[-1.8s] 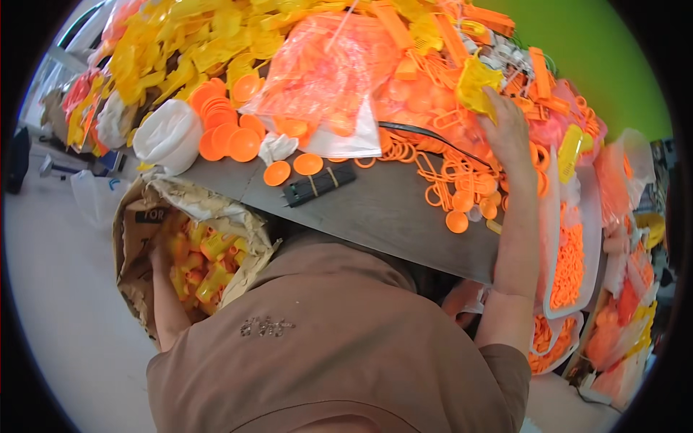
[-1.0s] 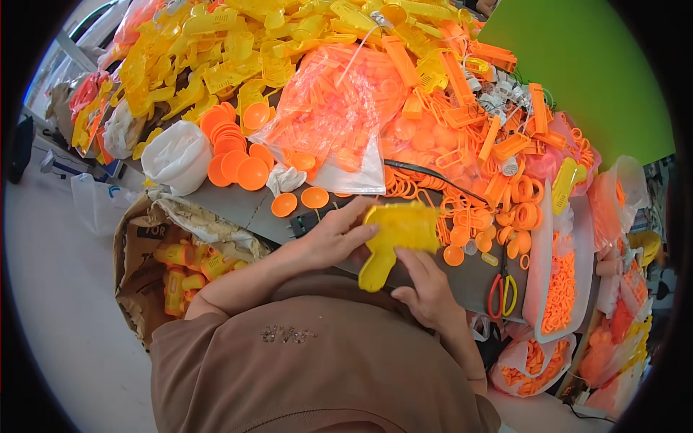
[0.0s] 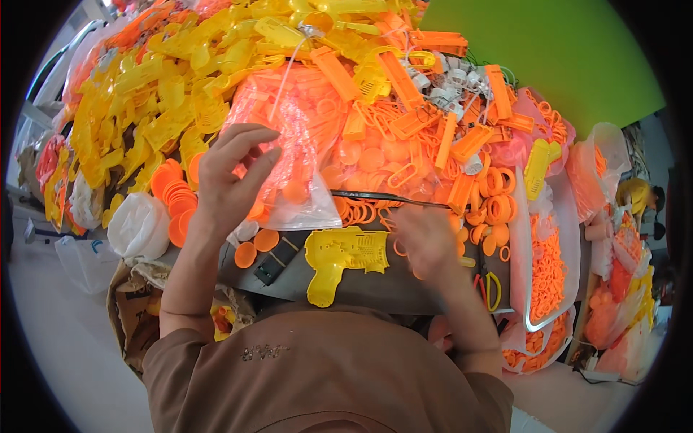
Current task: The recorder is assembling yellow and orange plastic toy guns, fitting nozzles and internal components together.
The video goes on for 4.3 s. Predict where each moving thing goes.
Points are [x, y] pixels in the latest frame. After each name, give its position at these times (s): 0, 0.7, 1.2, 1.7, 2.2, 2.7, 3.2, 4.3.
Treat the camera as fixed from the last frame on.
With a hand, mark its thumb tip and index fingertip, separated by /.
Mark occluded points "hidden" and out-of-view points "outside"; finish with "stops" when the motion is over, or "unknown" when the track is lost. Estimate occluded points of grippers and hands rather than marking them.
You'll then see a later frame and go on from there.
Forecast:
orange battery compartment: [401, 80] [470, 24] [384, 98] [279, 329] [416, 68] [364, 206] stops
white motor and pump unit with tube: hidden [419, 79] [385, 204] [378, 169] [371, 136] [367, 150] [362, 158] [361, 217]
left hand: [274, 156]/[274, 135] [328, 214]/[330, 203] [353, 176]/[392, 179] [350, 186]/[394, 196] [352, 149]/[381, 141] [372, 170]/[376, 153] [366, 183]/[372, 170] [362, 249]/[361, 232]
right hand: [398, 236]/[395, 217] [458, 42]/[456, 37] [385, 126]/[370, 61] [415, 345]/[322, 179] [412, 89]/[404, 71] [383, 204]/[387, 201] [387, 209]/[398, 194] [363, 259]/[368, 260]

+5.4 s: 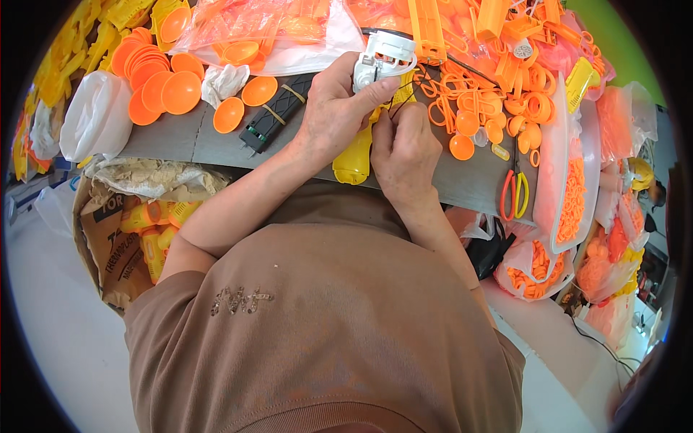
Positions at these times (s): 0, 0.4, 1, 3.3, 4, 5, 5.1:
orange battery compartment: [427, 27] [427, 27] [427, 27] hidden [323, 109] stops
white motor and pump unit with tube: [384, 62] [391, 69] [406, 72] [441, 106] [408, 106] [389, 109] [390, 109]
left hand: [397, 80]/[391, 74] [402, 90]/[395, 83] [409, 95]/[390, 83] [394, 46]/[417, 35] [313, 131]/[311, 105] [320, 133]/[333, 101] [321, 134]/[332, 101]
right hand: [384, 112]/[395, 120] [388, 112]/[398, 115] [396, 138]/[422, 114] [454, 116]/[465, 85] [432, 103]/[430, 87] [403, 115]/[414, 97] [403, 114]/[413, 96]

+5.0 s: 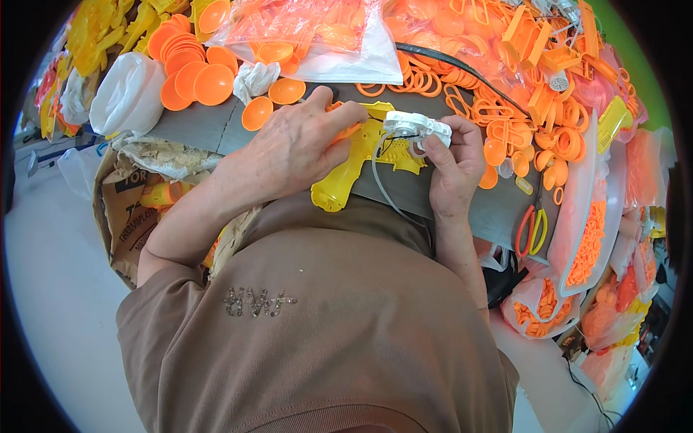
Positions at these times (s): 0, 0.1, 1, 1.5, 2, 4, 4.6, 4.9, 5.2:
yellow toy gun shell half: [357, 149] [357, 149] [357, 149] [357, 149] [357, 149] [357, 149] [357, 149] [357, 149] [407, 159]
orange battery compartment: [341, 126] [341, 127] [332, 124] [360, 125] [350, 128] hidden hidden hidden [382, 123]
white motor and pump unit with tube: [417, 129] [417, 128] [402, 130] [413, 125] [413, 123] [437, 112] [442, 125] [443, 130] [425, 128]
left hand: [344, 144]/[361, 114] [345, 145]/[360, 114] [334, 140]/[344, 114] [367, 137]/[362, 103] [370, 136]/[356, 104] [408, 130]/[408, 128] [406, 126]/[428, 113] [397, 126]/[435, 109] [391, 125]/[422, 96]
right hand: [429, 137]/[443, 119] [430, 136]/[442, 118] [406, 141]/[428, 122] [428, 133]/[439, 122] [427, 133]/[437, 124] [435, 116]/[439, 97] [426, 121]/[438, 100] [424, 131]/[437, 103] [412, 182]/[439, 125]

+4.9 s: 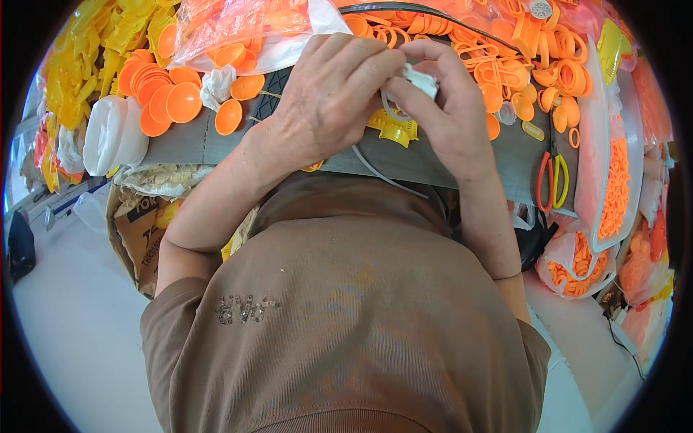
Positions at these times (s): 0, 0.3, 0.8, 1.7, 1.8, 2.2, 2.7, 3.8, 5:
yellow toy gun shell half: [392, 126] [390, 124] [399, 87] [371, 83] [370, 85] [362, 95] [391, 91] [361, 71] [361, 71]
orange battery compartment: hidden [349, 92] [328, 136] [324, 136] [323, 139] [314, 148] [320, 143] [343, 94] [343, 94]
white motor and pump unit with tube: [417, 82] [395, 85] [372, 56] [356, 48] [357, 48] [361, 52] [402, 65] [405, 59] [405, 59]
red and yellow handled scissors: [552, 173] [552, 173] [552, 173] [552, 173] [552, 173] [552, 173] [552, 173] [556, 168] [445, 271]
left hand: [368, 91]/[399, 61] [361, 92]/[379, 51] [356, 82]/[357, 33] [346, 92]/[355, 34] [353, 89]/[365, 30] [334, 93]/[345, 37] [377, 77]/[385, 51] [360, 204]/[367, 188] [392, 217]/[408, 193]
right hand: [395, 89]/[405, 56] [404, 149]/[415, 80] [390, 116]/[408, 24] [374, 102]/[389, 15] [371, 101]/[388, 15] [363, 114]/[408, 33] [399, 101]/[411, 47] [526, 172]/[533, 164] [437, 291]/[440, 224]

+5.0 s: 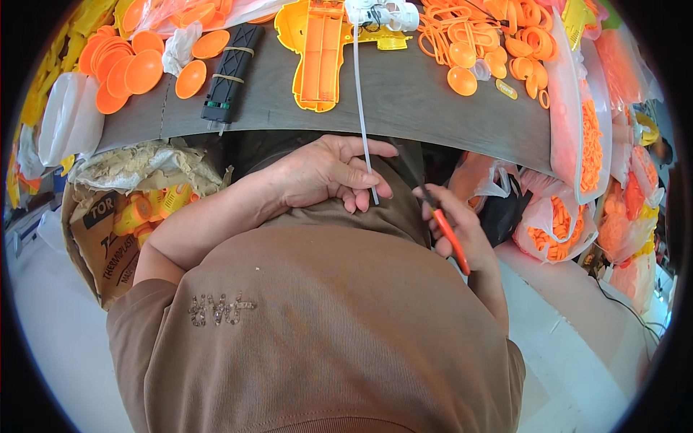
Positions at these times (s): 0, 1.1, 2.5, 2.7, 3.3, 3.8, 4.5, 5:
red and yellow handled scissors: [445, 227] [413, 198] [525, 111] [531, 110] [526, 111] stops
left hand: [376, 177]/[387, 157] [378, 181]/[388, 170] [351, 147]/[366, 138] [378, 132]/[388, 126] [402, 107]/[409, 95] [404, 98]/[406, 86] [400, 94]/[404, 81] [414, 75]/[414, 66]
right hand: [438, 253]/[423, 188] [402, 223]/[403, 186] [514, 119]/[524, 110] [529, 115]/[540, 107] [546, 71]/[548, 70] [497, 45]/[499, 41] [552, 87]/[552, 80] [494, 83]/[498, 76]

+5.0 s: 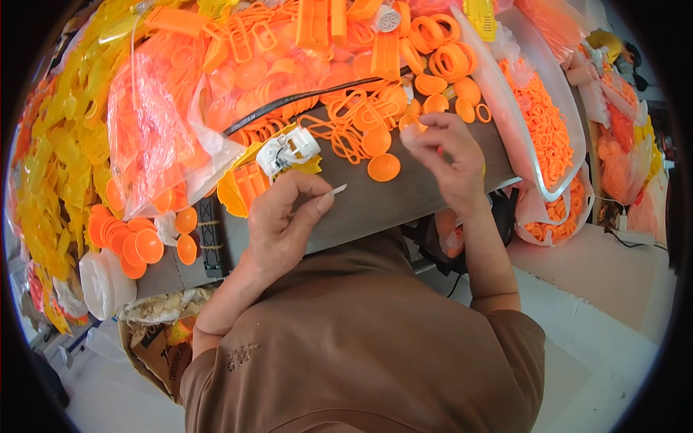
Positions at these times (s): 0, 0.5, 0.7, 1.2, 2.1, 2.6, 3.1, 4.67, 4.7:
yellow toy gun shell half: [263, 179] [263, 179] [263, 179] [263, 179] [263, 179] [263, 179] [263, 179] [284, 199] [284, 200]
orange battery compartment: [253, 188] [253, 188] [253, 188] [253, 188] [253, 188] [253, 188] [253, 188] [271, 248] [271, 248]
translucent round plastic cap: [413, 135] [340, 167] [335, 171] [324, 182] [318, 203] [330, 215] [308, 183] stops
left hand: [330, 203]/[327, 197] [315, 191]/[311, 184] [310, 193]/[309, 188] [304, 189]/[306, 187] [326, 226]/[315, 192] [326, 218]/[323, 200] [315, 200]/[305, 173] [302, 185]/[310, 168] [301, 184]/[309, 168]
right hand: [412, 152]/[413, 143] [361, 169]/[333, 138] [354, 176]/[326, 140] [329, 198]/[322, 157] [337, 218]/[327, 188] [347, 212]/[345, 211] [362, 153]/[349, 158] [331, 192]/[312, 174] [332, 193]/[312, 174]

